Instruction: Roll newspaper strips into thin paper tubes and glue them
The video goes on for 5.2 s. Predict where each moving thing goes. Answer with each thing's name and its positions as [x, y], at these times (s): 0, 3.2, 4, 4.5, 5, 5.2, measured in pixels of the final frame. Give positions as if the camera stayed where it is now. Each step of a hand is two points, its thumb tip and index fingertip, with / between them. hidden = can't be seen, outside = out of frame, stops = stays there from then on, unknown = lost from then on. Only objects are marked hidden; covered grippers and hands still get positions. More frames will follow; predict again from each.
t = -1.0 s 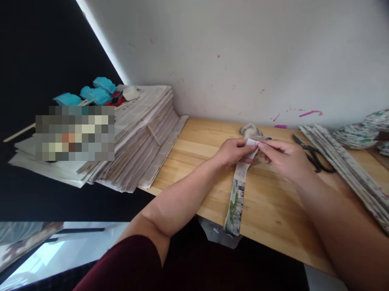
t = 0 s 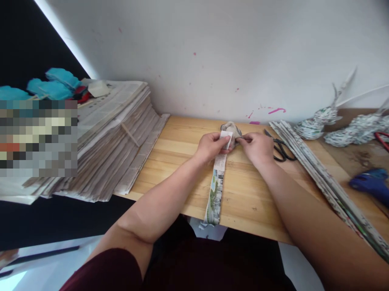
bunch of newspaper strips: [218, 176] [216, 180] [216, 184] stops
left hand: [232, 137]/[232, 139] [227, 135]/[229, 140] [232, 139]/[232, 141] [234, 141]/[235, 141] [237, 142]/[236, 145] [238, 143]/[237, 146]

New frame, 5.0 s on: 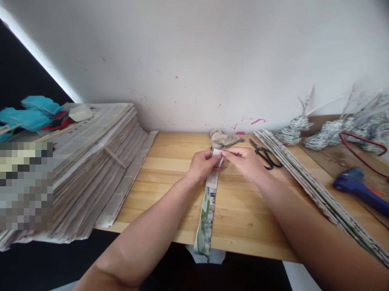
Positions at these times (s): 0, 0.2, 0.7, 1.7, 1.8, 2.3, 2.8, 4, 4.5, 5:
right hand: [222, 152]/[218, 152] [222, 151]/[219, 151] [225, 147]/[223, 153] [226, 145]/[225, 155] [227, 144]/[224, 153] [224, 147]/[221, 154] [221, 153]/[223, 159] [221, 151]/[223, 156] [222, 149]/[224, 156] [220, 154]/[219, 157]

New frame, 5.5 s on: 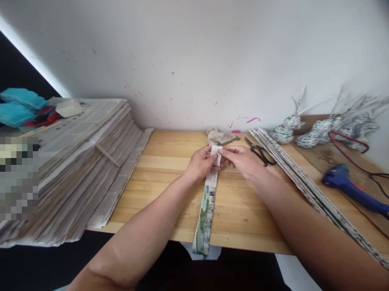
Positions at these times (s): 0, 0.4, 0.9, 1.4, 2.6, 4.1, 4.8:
right hand: [217, 150]/[218, 155] [218, 148]/[220, 153] [220, 145]/[223, 153] [221, 144]/[225, 155] [222, 150]/[223, 154] [228, 146]/[228, 147] [224, 156]/[225, 160]

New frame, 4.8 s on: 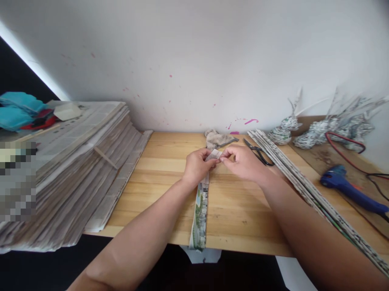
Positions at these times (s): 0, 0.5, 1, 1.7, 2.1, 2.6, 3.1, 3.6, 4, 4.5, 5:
left hand: [220, 160]/[216, 158] [220, 157]/[216, 156] [218, 158]/[215, 156] [217, 147]/[213, 151] [216, 148]/[214, 152] [218, 149]/[215, 155] [217, 147]/[215, 153] [216, 149]/[216, 155] [217, 151]/[218, 157] stops
right hand: [222, 157]/[223, 161] [221, 155]/[220, 159] [221, 157]/[222, 160] [234, 142]/[233, 149] [223, 149]/[221, 150] [224, 148]/[225, 150] [219, 149]/[219, 155] stops

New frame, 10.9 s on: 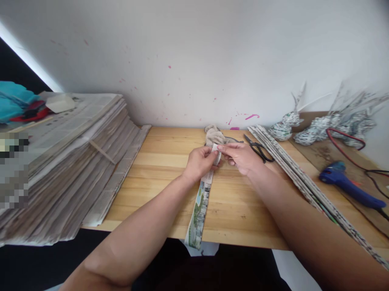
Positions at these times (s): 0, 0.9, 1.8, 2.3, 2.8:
left hand: [219, 151]/[219, 157] [227, 156]/[224, 160] [227, 163]/[226, 157] [220, 153]/[222, 155] [221, 152]/[222, 156]

